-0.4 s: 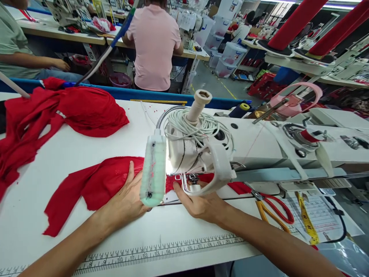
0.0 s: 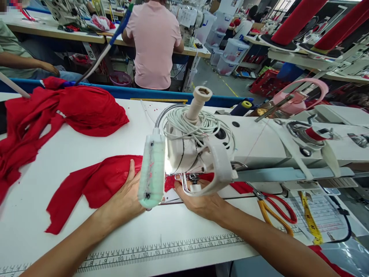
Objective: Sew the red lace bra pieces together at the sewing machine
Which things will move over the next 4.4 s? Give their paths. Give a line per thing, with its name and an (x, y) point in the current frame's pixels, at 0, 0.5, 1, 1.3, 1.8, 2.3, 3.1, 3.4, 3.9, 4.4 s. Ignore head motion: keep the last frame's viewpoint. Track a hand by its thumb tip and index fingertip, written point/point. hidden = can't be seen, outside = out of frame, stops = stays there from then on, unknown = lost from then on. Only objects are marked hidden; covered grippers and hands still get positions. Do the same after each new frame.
red lace bra: (118, 175) (117, 174) (116, 175) (115, 175) (114, 175) (114, 174) (115, 173) (115, 172) (168, 200) (154, 223)
awl with maroon handle: hidden hidden hidden hidden (172, 205) hidden hidden hidden hidden (179, 238)
left hand: (158, 196)/(165, 189) (159, 193)/(164, 182) (160, 193)/(167, 179) (158, 191)/(166, 178) (157, 192)/(162, 183) (154, 190)/(161, 180) (155, 192)/(162, 181) (158, 189)/(165, 177) (156, 227)/(164, 210) (138, 232)/(144, 207)
right hand: (187, 186)/(177, 182) (185, 187)/(175, 186) (186, 185)/(177, 184) (191, 188)/(183, 193) (186, 192)/(176, 190) unknown

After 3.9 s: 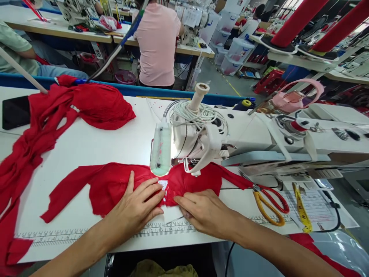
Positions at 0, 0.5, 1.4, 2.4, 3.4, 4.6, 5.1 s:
red lace bra: (171, 185) (158, 203) (159, 211) (150, 212) outside (158, 197) (170, 199)
awl with maroon handle: hidden (180, 217) hidden (202, 246) hidden hidden hidden
left hand: (160, 206)/(167, 193) (145, 210)/(150, 189) (147, 197)/(144, 193) (122, 252)/(132, 240) (165, 266)/(173, 248) (155, 208)/(157, 197) (163, 203)/(167, 188)
right hand: (184, 207)/(177, 204) (186, 204)/(176, 193) (190, 182)/(181, 177) (210, 234)/(197, 225) unknown

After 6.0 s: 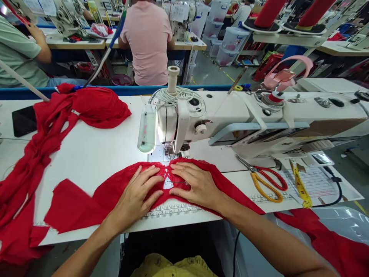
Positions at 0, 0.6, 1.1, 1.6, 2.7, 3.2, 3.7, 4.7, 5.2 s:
awl with maroon handle: hidden hidden (171, 193) hidden (190, 187) (188, 195) (188, 195) (194, 191) (192, 199)
left hand: (160, 190)/(163, 179) (158, 190)/(162, 183) (152, 188)/(164, 186) (147, 195)/(164, 187) (153, 191)/(159, 184) (159, 197)/(157, 176) (146, 200)/(162, 196) (135, 204)/(161, 198) (149, 201)/(160, 195)
right hand: (170, 191)/(171, 170) (171, 190)/(168, 176) (171, 190)/(166, 179) (171, 191)/(163, 174) (174, 185)/(168, 181) (174, 198)/(170, 189) (174, 197)/(171, 189) (177, 201)/(171, 180) (179, 193)/(173, 191)

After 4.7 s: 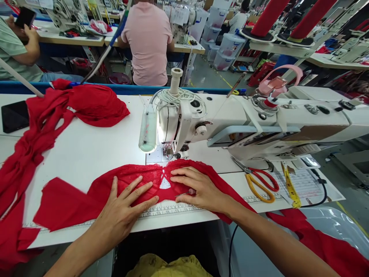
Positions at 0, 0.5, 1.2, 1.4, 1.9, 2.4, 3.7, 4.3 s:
scissors with red and yellow handles: (257, 180) (257, 180) (257, 180) (257, 180) (257, 180) (257, 180) (253, 202) (188, 226)
awl with maroon handle: (191, 192) (189, 199) (173, 204) (173, 204) (184, 189) (210, 156) (205, 164) (205, 164)
left hand: (131, 204)/(159, 198) (146, 201)/(158, 195) (150, 182)/(155, 188) (149, 183)/(154, 188) (150, 184)/(155, 188) (150, 186)/(156, 186) (150, 187)/(154, 190) (150, 188)/(154, 191)
right hand: (175, 201)/(169, 181) (177, 193)/(171, 191) (166, 196)/(166, 193) (167, 195)/(166, 193) (173, 188)/(173, 186) (214, 153)/(212, 149) (241, 204)/(247, 200) (174, 208)/(186, 242)

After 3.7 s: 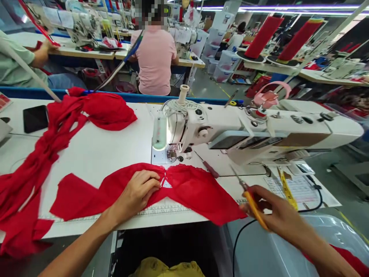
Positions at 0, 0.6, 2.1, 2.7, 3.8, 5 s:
scissors with red and yellow handles: (251, 201) (192, 219) stops
right hand: (240, 202)/(245, 200) (179, 201)/(190, 234) (180, 200)/(190, 233) (177, 203)/(189, 235) (179, 201)/(189, 236) (177, 205)/(189, 234)

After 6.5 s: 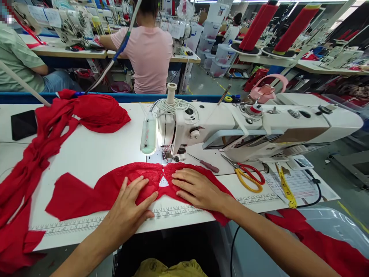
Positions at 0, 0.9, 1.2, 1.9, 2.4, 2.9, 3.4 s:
left hand: (150, 204)/(159, 192) (158, 203)/(164, 188) (160, 201)/(164, 188) (157, 201)/(164, 189) (156, 205)/(164, 195) (159, 202)/(165, 191) (160, 203)/(164, 192)

